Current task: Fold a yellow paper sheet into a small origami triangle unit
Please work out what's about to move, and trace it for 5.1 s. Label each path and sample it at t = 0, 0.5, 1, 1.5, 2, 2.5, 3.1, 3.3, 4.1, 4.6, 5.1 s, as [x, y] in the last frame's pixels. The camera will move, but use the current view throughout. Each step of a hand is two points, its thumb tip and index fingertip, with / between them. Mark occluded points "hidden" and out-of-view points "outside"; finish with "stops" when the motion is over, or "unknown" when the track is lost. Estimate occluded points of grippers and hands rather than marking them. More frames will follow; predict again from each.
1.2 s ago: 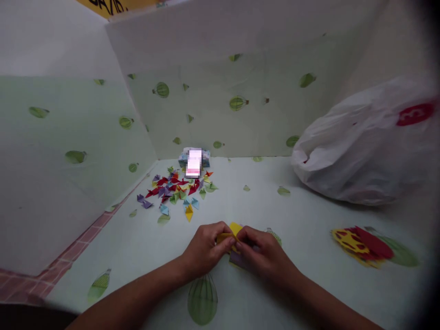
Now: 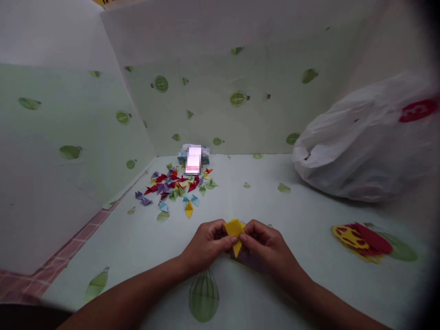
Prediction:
left hand: [240, 240]/[233, 242] [242, 236]/[231, 240] [241, 236]/[232, 232] [239, 236]/[233, 231] [241, 237]/[233, 239] [237, 240]/[232, 230] [239, 246]/[241, 243] [237, 241]/[240, 242] [237, 236]/[239, 237] [235, 235]/[231, 235] [235, 236]/[228, 238]
right hand: [237, 233]/[247, 243] [239, 231]/[244, 243] [237, 232]/[245, 239] [240, 235]/[242, 233] [239, 237]/[243, 238] [242, 234]/[245, 229] [241, 241]/[239, 241] [239, 242]/[236, 237] [239, 234]/[243, 242] [240, 234]/[241, 234] [240, 239]/[239, 235]

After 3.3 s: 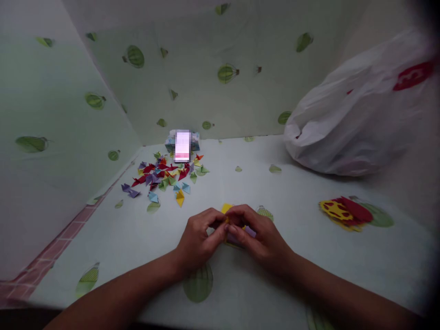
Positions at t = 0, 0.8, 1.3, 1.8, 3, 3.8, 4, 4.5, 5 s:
left hand: [228, 226]/[231, 226] [228, 221]/[230, 221] [226, 220]/[222, 220] [226, 221]/[220, 223] [224, 215]/[223, 225] [222, 210]/[221, 219] [222, 210]/[220, 218] [224, 214]/[221, 220] [226, 216]/[222, 224]
right hand: [230, 226]/[227, 222] [230, 218]/[234, 225] [230, 218]/[232, 218] [231, 223]/[229, 219] [234, 228]/[227, 233] [233, 221]/[234, 218] [234, 221]/[235, 219] [229, 217]/[235, 226] [226, 221]/[233, 229]

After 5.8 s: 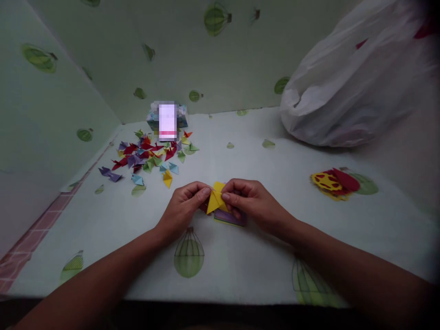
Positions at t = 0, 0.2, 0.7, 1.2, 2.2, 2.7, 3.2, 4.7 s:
left hand: [212, 189]/[215, 197] [214, 194]/[213, 198] [216, 192]/[212, 202] [215, 194]/[212, 201] [221, 199]/[216, 208] [214, 192]/[208, 202] [213, 188]/[206, 203] [216, 191]/[211, 204]
right hand: [221, 195]/[224, 201] [221, 196]/[224, 200] [220, 202]/[223, 208] [220, 200]/[224, 207] [219, 201]/[225, 209] [227, 180]/[233, 195] [221, 188]/[227, 203] [213, 206]/[221, 211]

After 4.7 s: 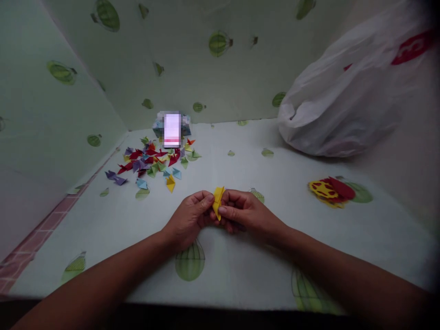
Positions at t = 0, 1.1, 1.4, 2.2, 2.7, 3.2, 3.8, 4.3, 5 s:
left hand: [218, 195]/[213, 207] [217, 196]/[213, 208] [217, 194]/[215, 208] [216, 194]/[216, 206] [217, 195]/[213, 205] [219, 200]/[214, 204] [226, 210]/[221, 201] [224, 205]/[221, 198] [214, 206]/[218, 201]
right hand: [215, 209]/[222, 214] [218, 206]/[222, 215] [217, 207]/[222, 214] [215, 211]/[222, 215] [217, 211]/[222, 214] [223, 209]/[226, 211] [229, 205]/[226, 208] [227, 203]/[222, 198] [227, 207]/[221, 198]

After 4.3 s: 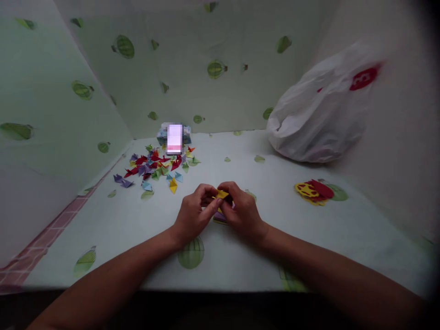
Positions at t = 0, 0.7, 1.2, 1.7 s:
left hand: [221, 200]/[218, 195] [212, 202]/[216, 197] stops
right hand: [224, 199]/[219, 194] [223, 202]/[218, 195] [227, 201]/[223, 199] [227, 204]/[223, 206]

